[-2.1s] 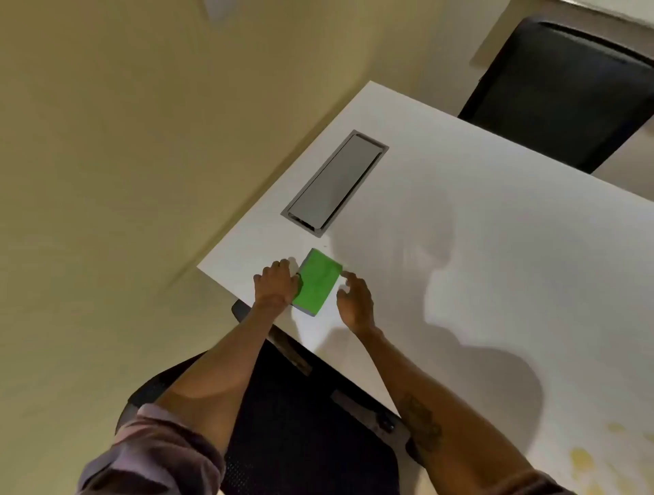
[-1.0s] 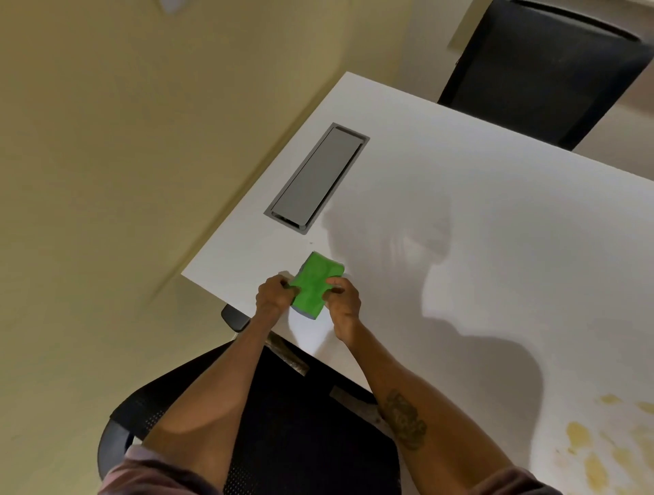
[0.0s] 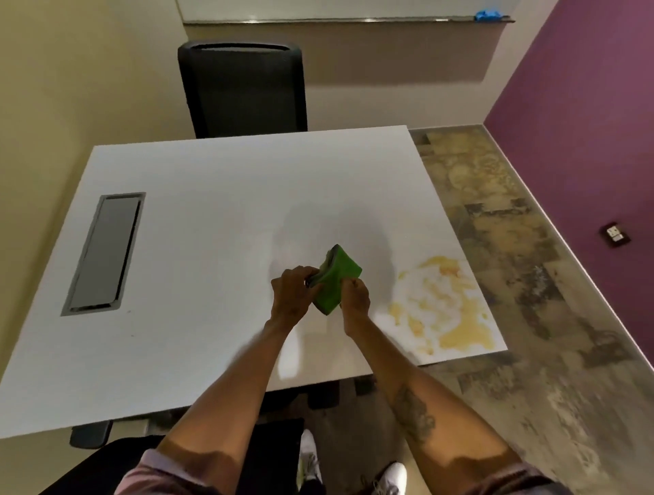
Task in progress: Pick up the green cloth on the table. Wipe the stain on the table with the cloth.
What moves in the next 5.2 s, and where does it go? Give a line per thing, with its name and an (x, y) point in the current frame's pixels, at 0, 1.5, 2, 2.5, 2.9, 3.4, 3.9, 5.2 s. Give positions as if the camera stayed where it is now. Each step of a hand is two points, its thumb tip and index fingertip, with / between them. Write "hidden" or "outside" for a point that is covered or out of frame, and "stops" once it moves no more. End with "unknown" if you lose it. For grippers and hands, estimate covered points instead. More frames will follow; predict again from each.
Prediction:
green cloth: (333, 279) (522, 376) (431, 394) (399, 380) (398, 379) (423, 371) (439, 369) (507, 353)
left hand: (320, 284)/(319, 275) (486, 352)/(482, 340) (410, 327)/(402, 309) (379, 304)/(370, 286) (368, 291)/(355, 275) (372, 288)/(357, 274) stops
right hand: (345, 280)/(342, 282) (529, 366)/(532, 374) (439, 385)/(444, 390) (386, 381)/(395, 376) (395, 378)/(397, 374) (434, 371)/(424, 376) (442, 364)/(456, 362) (512, 351)/(509, 352)

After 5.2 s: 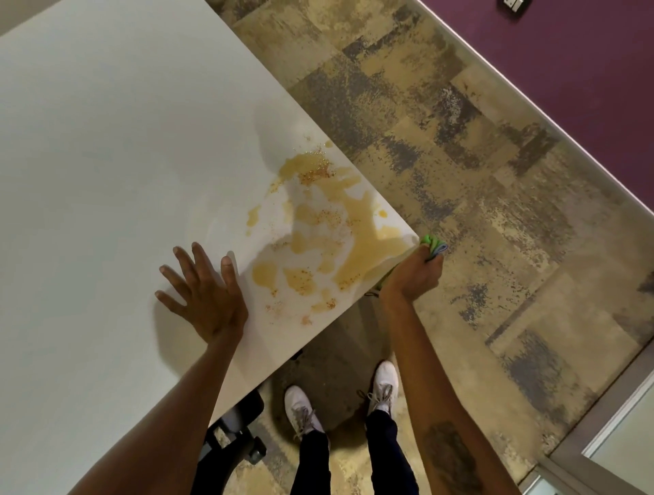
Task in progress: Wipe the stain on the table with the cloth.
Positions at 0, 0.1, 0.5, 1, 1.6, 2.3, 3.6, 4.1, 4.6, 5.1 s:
green cloth: (425, 251) (428, 239) (381, 189) (338, 133) (309, 145) (310, 144) (323, 164) (371, 219) (387, 243) (372, 245)
left hand: (222, 261)/(194, 251) (223, 260)/(193, 250) (225, 259)/(192, 249) (224, 258)/(192, 247) (226, 259)/(192, 247) (215, 261)/(190, 247) (216, 266)/(192, 252) (216, 268)/(195, 251) (212, 275)/(197, 253) (212, 278)/(197, 258)
right hand: (429, 248)/(428, 246) (434, 239)/(430, 240) (379, 165)/(377, 179) (331, 112)/(330, 112) (278, 131)/(296, 140) (295, 141)/(282, 119) (316, 166)/(303, 144) (363, 221)/(354, 200) (357, 238)/(365, 209) (352, 251)/(372, 219)

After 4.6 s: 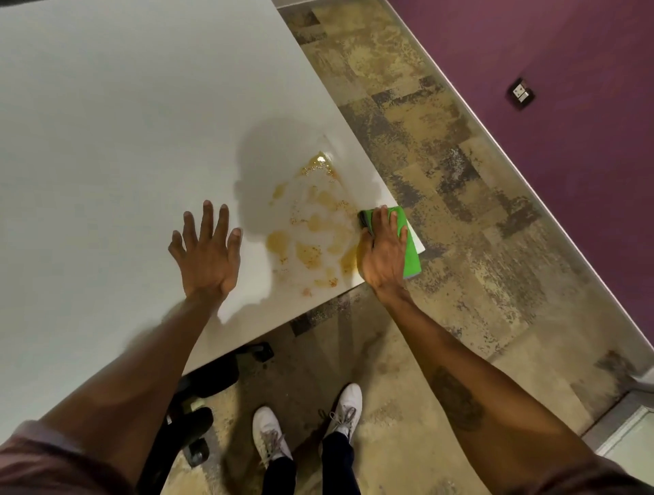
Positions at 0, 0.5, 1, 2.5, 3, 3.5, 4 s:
green cloth: (393, 242) (380, 241) (387, 239) (327, 144) (328, 189) (347, 239) (345, 243)
left hand: (231, 233)/(221, 212) (230, 237)/(219, 217) (231, 234)/(220, 216) (234, 231)/(213, 210) (233, 233)/(213, 212) (228, 234)/(200, 219) (228, 252)/(204, 228)
right hand: (369, 231)/(380, 209) (363, 241)/(384, 220) (372, 232)/(384, 210) (319, 128)/(318, 110) (314, 184)/(301, 167) (331, 235)/(321, 218) (333, 228)/(348, 213)

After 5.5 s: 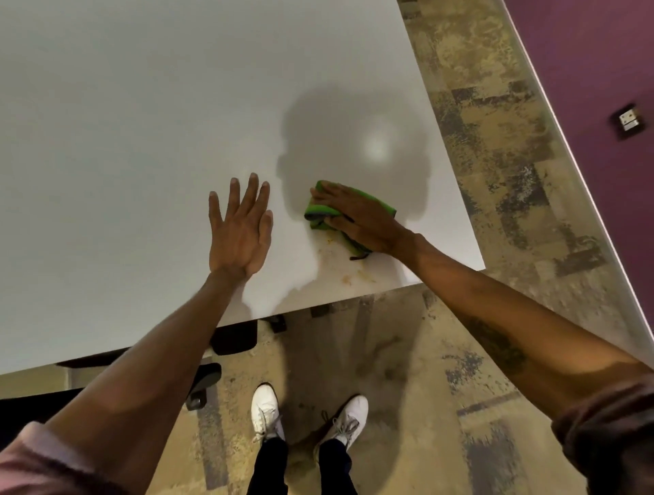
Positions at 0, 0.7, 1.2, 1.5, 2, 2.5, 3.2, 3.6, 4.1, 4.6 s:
green cloth: (347, 216) (353, 262) (345, 240) (345, 197) (345, 132) (310, 178) (288, 279) (289, 314) (294, 310) (331, 303)
left hand: (264, 212)/(259, 185) (246, 229)/(236, 202) (246, 225)/(232, 196) (246, 223)/(235, 199) (246, 224)/(234, 200) (244, 224)/(231, 197) (221, 237)/(217, 213) (224, 252)/(219, 226) (231, 252)/(228, 229) (233, 257)/(228, 233)
right hand: (328, 216)/(313, 200) (337, 247)/(344, 225) (337, 226)/(366, 223) unknown

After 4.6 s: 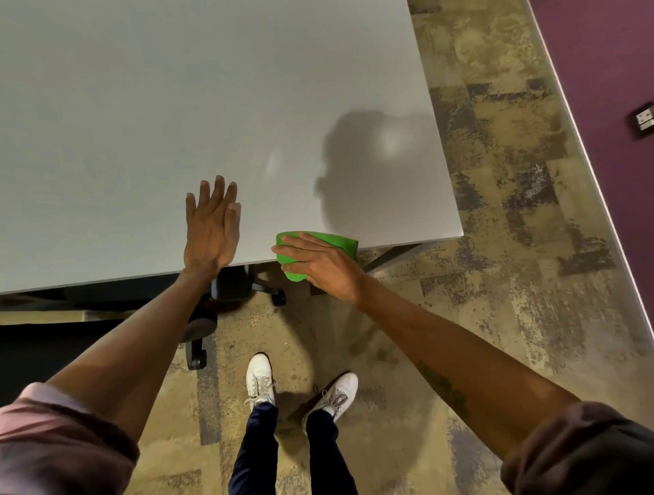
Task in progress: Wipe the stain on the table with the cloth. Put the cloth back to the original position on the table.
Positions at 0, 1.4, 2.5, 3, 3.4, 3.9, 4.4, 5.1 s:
green cloth: (315, 255) (500, 253) (340, 205) (172, 176) (61, 170) outside outside outside
left hand: (229, 204)/(227, 186) (246, 217)/(235, 198) (252, 190)/(256, 212) (143, 182)/(153, 179) (27, 162)/(42, 159) outside outside outside
right hand: (306, 272)/(284, 268) (476, 260)/(462, 247) (349, 186)/(358, 189) (168, 150)/(179, 148) (48, 137)/(73, 144) outside outside outside

